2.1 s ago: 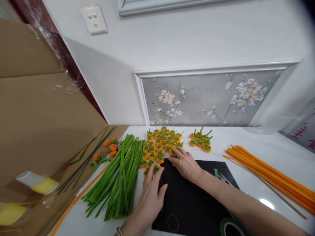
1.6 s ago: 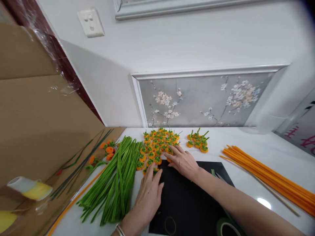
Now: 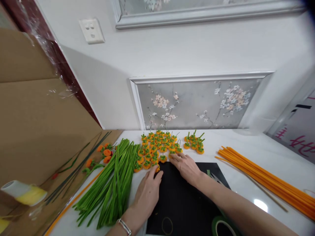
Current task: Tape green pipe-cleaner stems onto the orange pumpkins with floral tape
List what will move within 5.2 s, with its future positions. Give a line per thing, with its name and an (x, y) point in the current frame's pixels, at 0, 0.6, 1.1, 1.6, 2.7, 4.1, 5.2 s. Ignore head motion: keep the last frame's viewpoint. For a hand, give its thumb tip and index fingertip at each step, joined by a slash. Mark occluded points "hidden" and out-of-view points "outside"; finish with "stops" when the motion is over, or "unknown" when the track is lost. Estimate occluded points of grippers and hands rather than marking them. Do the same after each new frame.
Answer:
orange pipe-cleaner pumpkin with green stem: (200, 149) (200, 149) (200, 149) (200, 149) (200, 149) (195, 165) (204, 193)
left hand: (157, 179)/(164, 172) (165, 176)/(173, 169) (168, 170)/(175, 165) (169, 167)/(177, 158) (167, 166)/(173, 163) (176, 161)/(180, 161) (195, 175)/(196, 175)
right hand: (177, 165)/(169, 161) (179, 161)/(169, 158) (179, 165)/(171, 162) (186, 163)/(176, 159) (210, 148)/(205, 146) (196, 159)/(189, 160) (217, 184)/(212, 175)

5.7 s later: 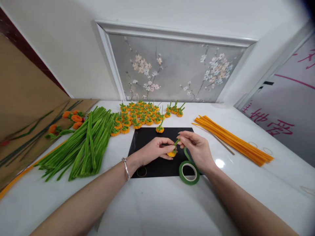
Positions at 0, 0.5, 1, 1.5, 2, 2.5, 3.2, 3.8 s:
orange pipe-cleaner pumpkin with green stem: (172, 152) (168, 145) (171, 149) (172, 148) (167, 143) (168, 142) (170, 146) (167, 149)
roll of green floral tape: (189, 172) (189, 172) (189, 172) (188, 172) (186, 168) (184, 168) stops
left hand: (177, 149)/(179, 149) (168, 139)/(172, 142) (173, 147)/(176, 145) (174, 149)/(175, 146) (169, 141)/(167, 138) (169, 136)/(166, 137) (168, 133)/(173, 141) (173, 139)/(170, 145)
right hand: (182, 138)/(179, 134) (189, 139)/(192, 147) (186, 144)/(185, 147) (184, 144)/(187, 147) (184, 137)/(185, 141) (186, 136)/(180, 133) (187, 140)/(184, 132) (179, 143)/(176, 137)

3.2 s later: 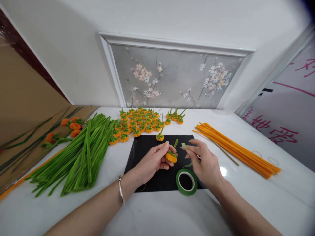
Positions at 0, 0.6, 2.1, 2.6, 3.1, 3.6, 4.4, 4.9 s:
orange pipe-cleaner pumpkin with green stem: (171, 157) (168, 160) (161, 156) (171, 156) (174, 158) stops
roll of green floral tape: (187, 182) (186, 182) (193, 179) stops
left hand: (169, 143)/(175, 152) (175, 150)/(171, 156) (166, 153)/(167, 150) (174, 155)/(174, 152) (176, 155)/(177, 153) (175, 152)/(178, 154) (174, 153)/(172, 146) (174, 155)/(176, 156)
right hand: (189, 151)/(186, 142) (181, 154)/(178, 147) (172, 152)/(174, 157) (176, 152)/(174, 151) (177, 154)/(179, 156) (177, 154)/(180, 158) (176, 153)/(177, 155) (178, 155)/(180, 158)

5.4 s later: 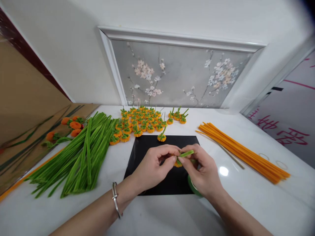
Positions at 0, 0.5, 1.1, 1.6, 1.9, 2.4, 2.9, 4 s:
orange pipe-cleaner pumpkin with green stem: (178, 162) (178, 162) (175, 157) (176, 164) (174, 156) (177, 161) (176, 172) (176, 163)
left hand: (177, 158)/(184, 160) (178, 157)/(184, 158) (178, 160)/(181, 159) (176, 158)/(180, 162) (176, 159)/(181, 157) (179, 162)/(179, 165) (181, 176)/(177, 171) (178, 152)/(179, 153)
right hand: (182, 158)/(181, 157) (184, 156)/(180, 157) (181, 155)/(183, 161) (183, 159)/(180, 162) (182, 159)/(180, 161) (183, 162)/(180, 167) (178, 165)/(176, 167) (184, 159)/(181, 162)

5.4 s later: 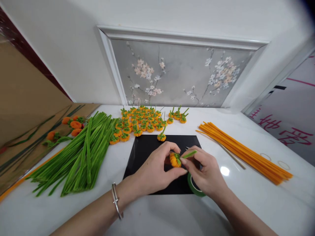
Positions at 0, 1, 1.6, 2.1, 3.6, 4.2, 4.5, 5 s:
orange pipe-cleaner pumpkin with green stem: (175, 160) (172, 161) (172, 172) (171, 175) (176, 159) stops
left hand: (185, 172)/(181, 156) (180, 166)/(181, 167) (179, 173)/(174, 171) (176, 170)/(170, 173) (180, 161)/(179, 155) (181, 167)/(182, 160) (180, 160)/(179, 152) (185, 168)/(182, 155)
right hand: (183, 159)/(182, 163) (181, 160)/(183, 167) (179, 164)/(179, 170) (179, 162)/(178, 167) (185, 155)/(185, 160) (183, 159)/(184, 164) stops

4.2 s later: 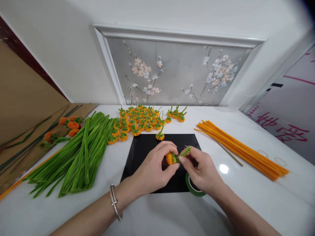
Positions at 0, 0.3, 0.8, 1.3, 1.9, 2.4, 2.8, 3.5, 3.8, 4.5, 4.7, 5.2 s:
orange pipe-cleaner pumpkin with green stem: (171, 159) (171, 158) (173, 160) (170, 165) (168, 175) (170, 180) (168, 181) (165, 177) (164, 177) (167, 164) (166, 160) (171, 164)
left hand: (179, 165)/(180, 159) (178, 159)/(177, 151) (182, 167)/(179, 154) (177, 167)/(178, 170) (175, 174)/(172, 176) (175, 174)/(174, 179) (177, 175)/(172, 178) (175, 170)/(172, 178) (175, 170)/(169, 179) (181, 170)/(180, 164) (178, 166)/(175, 166) (176, 155)/(180, 159)
right hand: (180, 158)/(182, 163) (181, 157)/(181, 163) (182, 159)/(182, 164) (180, 159)/(179, 166) (178, 164)/(178, 171) (175, 166)/(175, 167) (175, 165)/(173, 165) (174, 162)/(175, 168) (172, 167)/(173, 167) (179, 160)/(180, 162) (179, 160)/(179, 160) (182, 158)/(179, 161)

